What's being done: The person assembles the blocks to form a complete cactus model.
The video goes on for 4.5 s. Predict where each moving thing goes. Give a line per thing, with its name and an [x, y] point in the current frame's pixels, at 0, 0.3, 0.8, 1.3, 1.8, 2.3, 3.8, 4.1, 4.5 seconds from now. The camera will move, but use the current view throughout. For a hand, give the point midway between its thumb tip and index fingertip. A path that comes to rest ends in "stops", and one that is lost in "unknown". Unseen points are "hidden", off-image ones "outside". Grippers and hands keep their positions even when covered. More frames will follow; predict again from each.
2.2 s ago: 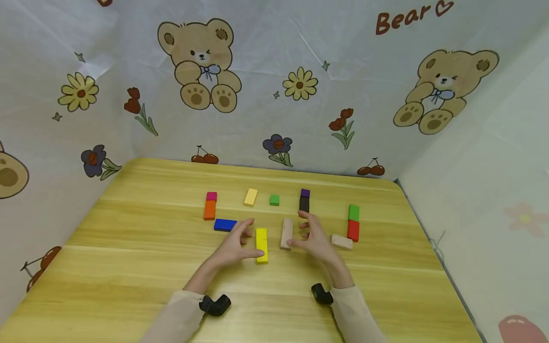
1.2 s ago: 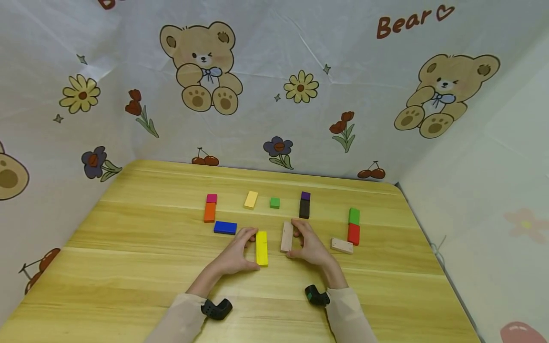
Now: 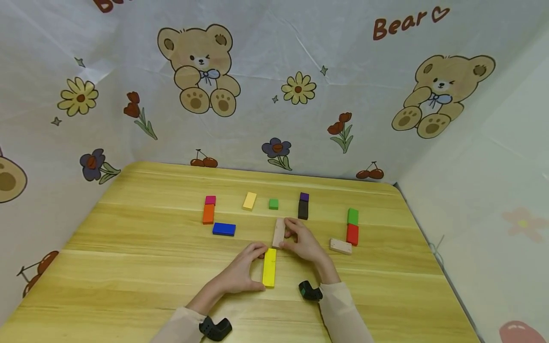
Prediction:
small green square block: [274, 204] [274, 204] [274, 204] [274, 204] [274, 204] [274, 204] [274, 214] stops
left hand: [271, 269] [272, 269] [272, 269] [272, 270] [272, 263] [276, 258] [276, 259] unknown
right hand: [285, 231] [281, 231] [278, 232] [277, 233] [281, 228] [279, 201] [278, 214] stops

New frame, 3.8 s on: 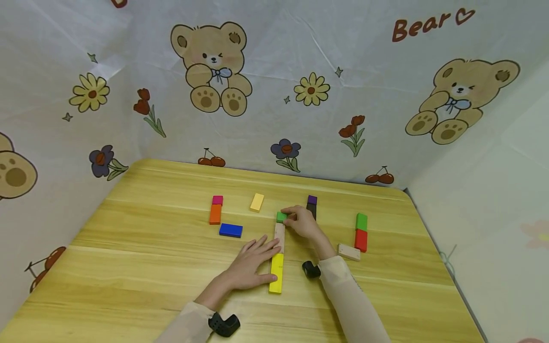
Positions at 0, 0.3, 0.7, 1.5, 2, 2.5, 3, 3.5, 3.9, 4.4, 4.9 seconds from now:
right hand: [286, 217] [285, 218] [285, 218] [284, 218] [284, 218] [297, 217] [342, 235] [368, 250] [362, 256] stops

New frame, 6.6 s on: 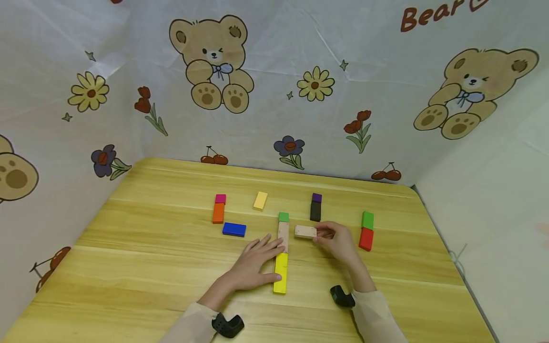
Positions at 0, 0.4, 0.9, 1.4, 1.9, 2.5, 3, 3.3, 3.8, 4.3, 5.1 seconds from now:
dark brown block: [315, 212] [315, 212] [315, 212] [315, 212] [315, 212] [315, 211] [313, 211] [313, 212] [311, 215] [307, 219] [306, 219]
right hand: [318, 234] [312, 233] [312, 235] [312, 234] [324, 212] [323, 211] [322, 212] [322, 213] [319, 216] [316, 220] [315, 221]

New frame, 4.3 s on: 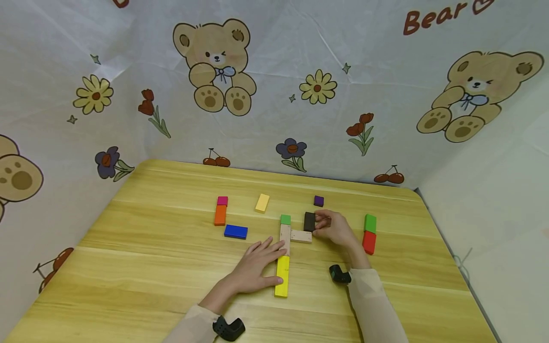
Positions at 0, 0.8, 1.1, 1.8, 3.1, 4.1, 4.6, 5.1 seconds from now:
red block: [370, 243] [370, 243] [370, 243] [370, 243] [369, 242] [360, 232] [320, 206] [312, 200]
right hand: [318, 223] [317, 224] [317, 224] [327, 224] [377, 245] [368, 233] [328, 207] [320, 201]

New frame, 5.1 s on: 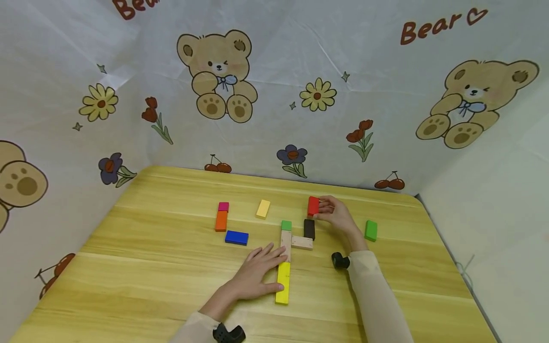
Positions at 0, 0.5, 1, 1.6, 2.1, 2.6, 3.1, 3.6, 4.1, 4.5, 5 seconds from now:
right hand: [321, 207] [321, 208] [319, 209] [319, 210] [319, 211] [318, 209] [317, 210] [318, 210] [317, 230] [312, 234] [311, 237]

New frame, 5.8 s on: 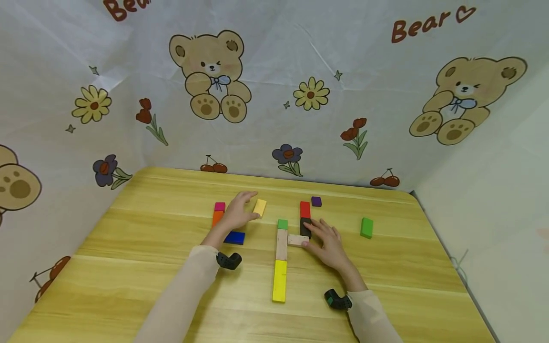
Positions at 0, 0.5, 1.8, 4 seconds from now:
pale yellow block: [259, 208] [260, 208] [271, 202] [284, 212]
left hand: [262, 204] [261, 207] [274, 204] [286, 210]

